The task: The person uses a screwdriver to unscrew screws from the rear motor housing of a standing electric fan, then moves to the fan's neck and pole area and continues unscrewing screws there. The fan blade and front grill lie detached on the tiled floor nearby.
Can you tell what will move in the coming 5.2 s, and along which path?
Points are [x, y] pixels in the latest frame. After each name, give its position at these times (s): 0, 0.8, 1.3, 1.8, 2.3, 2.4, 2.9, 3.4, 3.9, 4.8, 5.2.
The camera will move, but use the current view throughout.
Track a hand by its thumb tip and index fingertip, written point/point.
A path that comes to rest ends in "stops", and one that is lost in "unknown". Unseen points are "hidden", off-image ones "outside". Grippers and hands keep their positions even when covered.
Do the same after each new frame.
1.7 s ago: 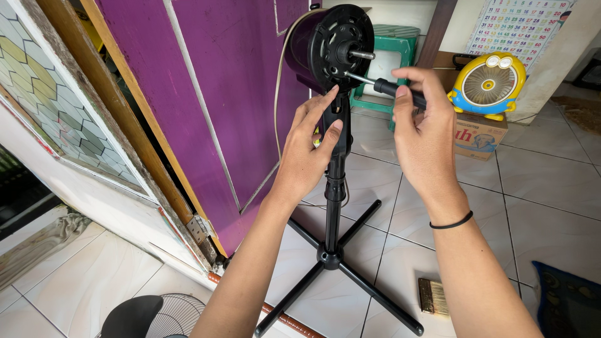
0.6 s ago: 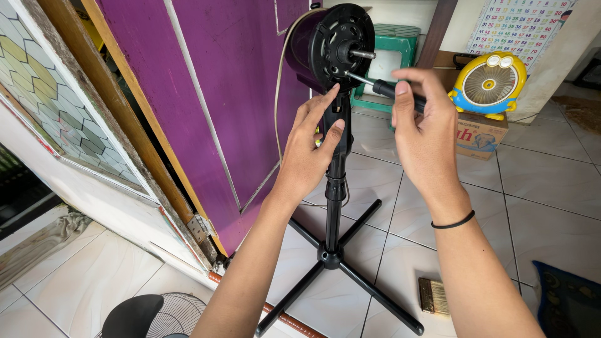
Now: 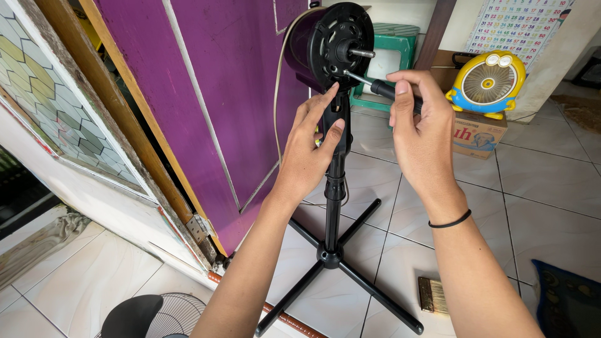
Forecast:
left hand: [344, 120]/[336, 83] [344, 121]/[337, 82] [344, 116]/[337, 80] [342, 85]/[295, 11] [338, 83]/[316, 4] stops
right hand: [395, 87]/[386, 82] [394, 88]/[390, 72] [397, 85]/[389, 82] [396, 84]/[395, 68] [395, 91]/[395, 76] [392, 89]/[389, 83] [390, 83]/[384, 76] [392, 93]/[400, 63] [392, 89]/[387, 77] [390, 86]/[386, 77] [395, 91]/[393, 73]

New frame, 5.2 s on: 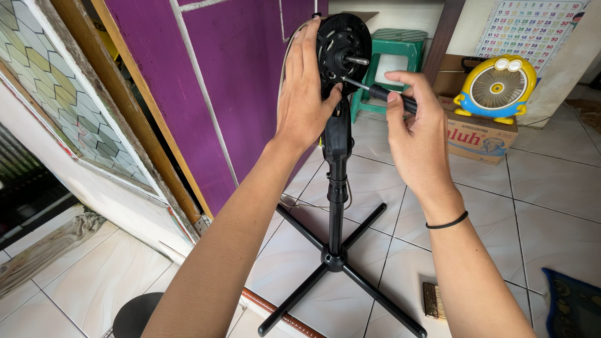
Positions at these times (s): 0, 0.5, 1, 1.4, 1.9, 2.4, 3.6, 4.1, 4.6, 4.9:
right hand: [390, 96]/[388, 79] [388, 89]/[382, 87] [385, 95]/[386, 83] [385, 90]/[379, 87] [385, 97]/[387, 83] [383, 92]/[382, 88] [382, 92]/[380, 89] [383, 100]/[380, 87] [373, 88]/[357, 73] [364, 96]/[346, 76]

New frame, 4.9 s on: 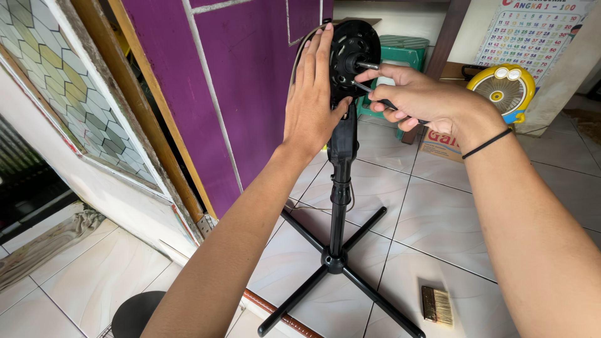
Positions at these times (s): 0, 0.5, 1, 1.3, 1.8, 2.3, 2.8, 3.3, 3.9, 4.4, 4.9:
black-handled screwdriver: [387, 102] [389, 99] [405, 96] [408, 108] [363, 161] [340, 182] [343, 202] [330, 201] [323, 190] [327, 200] [332, 209]
black standing fan: [343, 148] [338, 150] [337, 150] [337, 150] [329, 175] stops
small metal screw: [354, 82] [354, 83] [359, 83] [368, 84] [339, 129] [321, 161] [318, 184] [312, 185] [308, 173] [308, 177] hidden
left hand: [348, 103]/[325, 28] [346, 103]/[326, 30] [345, 103]/[327, 33] [347, 104]/[326, 34] [307, 139]/[281, 93] [277, 170]/[269, 142] [279, 178]/[278, 156] [280, 189]/[281, 172] [292, 195]/[291, 179] [290, 194]/[290, 180] [290, 198]/[292, 186]
right hand: [373, 101]/[355, 80] [375, 100]/[356, 81] [387, 97]/[365, 85] [393, 106]/[374, 86] [359, 161]/[343, 133] [334, 184]/[324, 165] [325, 197]/[317, 180] [323, 200]/[316, 185] [324, 189]/[316, 175] [327, 193]/[317, 177] [324, 204]/[317, 187]

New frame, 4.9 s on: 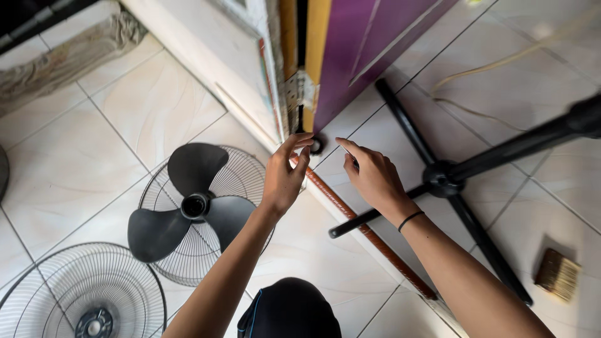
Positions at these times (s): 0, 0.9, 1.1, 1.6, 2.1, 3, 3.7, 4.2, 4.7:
black-handled screwdriver: [355, 164] [393, 166] [399, 172] [400, 174] [397, 175] [397, 172] [396, 170] [398, 164] [394, 164]
black standing fan: [563, 129] [563, 129] [563, 129] [563, 129] [563, 129] [563, 129] [563, 129] [373, 107] [375, 108]
beige power cord: [479, 69] [479, 69] [479, 69] [305, 124] [304, 117] [298, 129] [331, 140] stops
left hand: [308, 149]/[311, 136] [347, 115]/[343, 95] [335, 102]/[337, 85] [312, 64]/[292, 27] [304, 47]/[313, 31] [302, 84]/[304, 81] [360, 103]/[355, 70] [382, 96]/[365, 66] [392, 99]/[350, 78]
right hand: [346, 158]/[339, 139] [387, 166]/[386, 128] [392, 173]/[392, 137] [391, 177]/[390, 142] [387, 177]/[385, 143] [386, 172]/[384, 139] [387, 171]/[384, 136] [389, 165]/[390, 131] [384, 159]/[386, 130]

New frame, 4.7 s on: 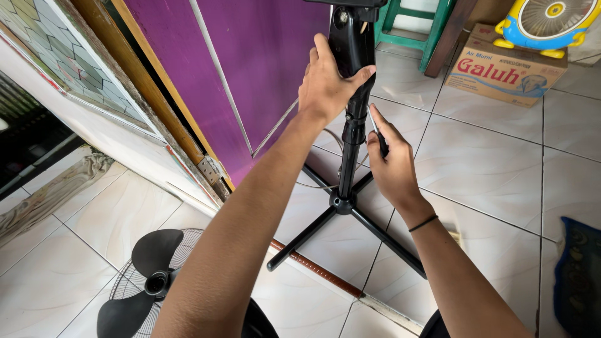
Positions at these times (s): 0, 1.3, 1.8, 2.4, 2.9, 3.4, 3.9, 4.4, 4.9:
black-handled screwdriver: [381, 142] [387, 153] [389, 148] [381, 147] [378, 151] [377, 148] stops
black standing fan: [357, 83] [372, 115] [360, 96] [365, 97] [365, 98] [368, 88] stops
left hand: [376, 73]/[331, 52] [366, 66]/[327, 55] [351, 126]/[342, 106] [352, 130]/[346, 107] [349, 126]/[344, 106] [350, 128]/[348, 106] [364, 122]/[362, 103] [361, 122]/[358, 98] [363, 122]/[360, 102]
right hand: [370, 138]/[371, 106] [374, 147]/[374, 127] [379, 148]/[378, 127] [370, 143]/[370, 121] [378, 137]/[361, 136] [377, 133]/[356, 132] [384, 132]/[358, 130] [381, 132]/[359, 135] [379, 132]/[357, 133]

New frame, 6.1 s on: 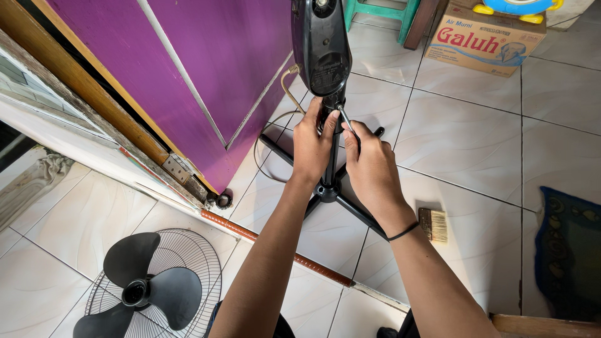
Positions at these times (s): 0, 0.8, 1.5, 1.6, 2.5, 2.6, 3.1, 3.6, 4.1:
black-handled screwdriver: [356, 137] [357, 136] [359, 134] [358, 135] [367, 123] [366, 127] [367, 123] [371, 126] [370, 128]
right hand: [345, 129]/[345, 122] [355, 135]/[364, 119] [367, 136]/[366, 124] [366, 133]/[370, 123] [375, 115]/[378, 121] [371, 124]/[374, 126] [371, 126]/[377, 126] stops

